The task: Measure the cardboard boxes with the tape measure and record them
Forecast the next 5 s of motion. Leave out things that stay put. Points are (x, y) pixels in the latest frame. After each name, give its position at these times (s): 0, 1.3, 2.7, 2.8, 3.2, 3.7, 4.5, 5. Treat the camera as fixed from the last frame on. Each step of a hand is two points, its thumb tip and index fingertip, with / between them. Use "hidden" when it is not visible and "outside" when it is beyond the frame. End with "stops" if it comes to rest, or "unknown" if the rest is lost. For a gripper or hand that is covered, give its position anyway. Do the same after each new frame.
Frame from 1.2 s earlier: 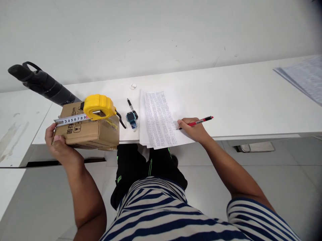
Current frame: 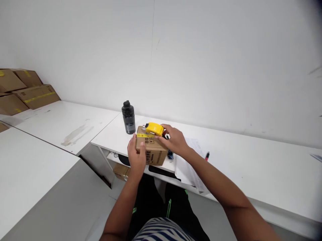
small cardboard box with yellow tape: (152, 147) (158, 153) (160, 146) (160, 146) (162, 153) (155, 142) (142, 152) (135, 148)
yellow tape measure: (155, 129) (148, 131) (188, 141) (182, 137) (155, 132) (171, 119) (160, 133) (146, 133)
left hand: (142, 144)/(135, 134) (160, 153)/(147, 140) (160, 152)/(149, 139) (159, 152)/(150, 140) (160, 151)/(151, 141) (169, 155)/(163, 144) (123, 173)/(120, 152) (122, 155)/(118, 148)
right hand: (156, 136)/(158, 127) (148, 137)/(145, 124) (187, 148)/(185, 130) (181, 146)/(179, 131) (155, 138)/(154, 127) (168, 123)/(174, 117) (159, 137)/(163, 129) (143, 136)/(147, 127)

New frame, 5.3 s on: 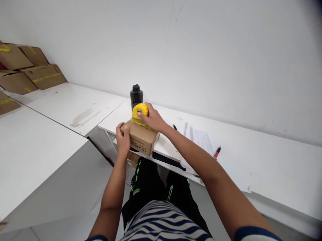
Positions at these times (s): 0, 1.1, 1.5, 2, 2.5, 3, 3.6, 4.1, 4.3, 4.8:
small cardboard box with yellow tape: (142, 136) (145, 132) (146, 132) (152, 124) stops
yellow tape measure: (140, 112) (168, 127) (171, 127) (132, 110) (170, 154) (208, 160) (199, 152) stops
red and black pen: (217, 154) (217, 154) (217, 154) (217, 154) (217, 154) (210, 138) (243, 154) stops
left hand: (127, 127)/(125, 124) (132, 125)/(130, 123) (131, 124)/(130, 123) (136, 123)/(122, 118) (169, 154)/(167, 147) (218, 166)/(210, 158) (206, 153)/(199, 149) stops
right hand: (138, 114)/(141, 105) (166, 134)/(168, 124) (168, 132)/(171, 123) (131, 114)/(133, 107) (180, 163)/(178, 147) (218, 143)/(215, 141) (224, 148)/(221, 158) (221, 150)/(225, 160) stops

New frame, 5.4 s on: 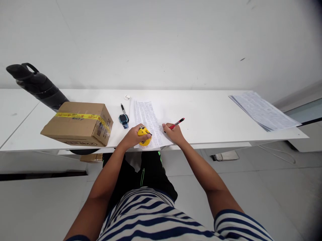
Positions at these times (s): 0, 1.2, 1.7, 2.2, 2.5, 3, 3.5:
yellow tape measure: (144, 137) (143, 139) (138, 143) (83, 154) (129, 123) (96, 137) (140, 123)
red and black pen: (174, 125) (167, 129) (141, 132) stops
left hand: (150, 135)/(144, 133) (151, 137)/(144, 135) (140, 144)/(138, 134) (23, 138)/(57, 127) (4, 118)/(24, 126) (74, 137)/(75, 150) (37, 120)/(36, 126)
right hand: (163, 125)/(170, 132) (167, 124)/(168, 119) (144, 155)/(152, 132) (92, 161)/(85, 143) (124, 132)/(132, 115) (98, 150)/(95, 121) (139, 129)/(140, 114)

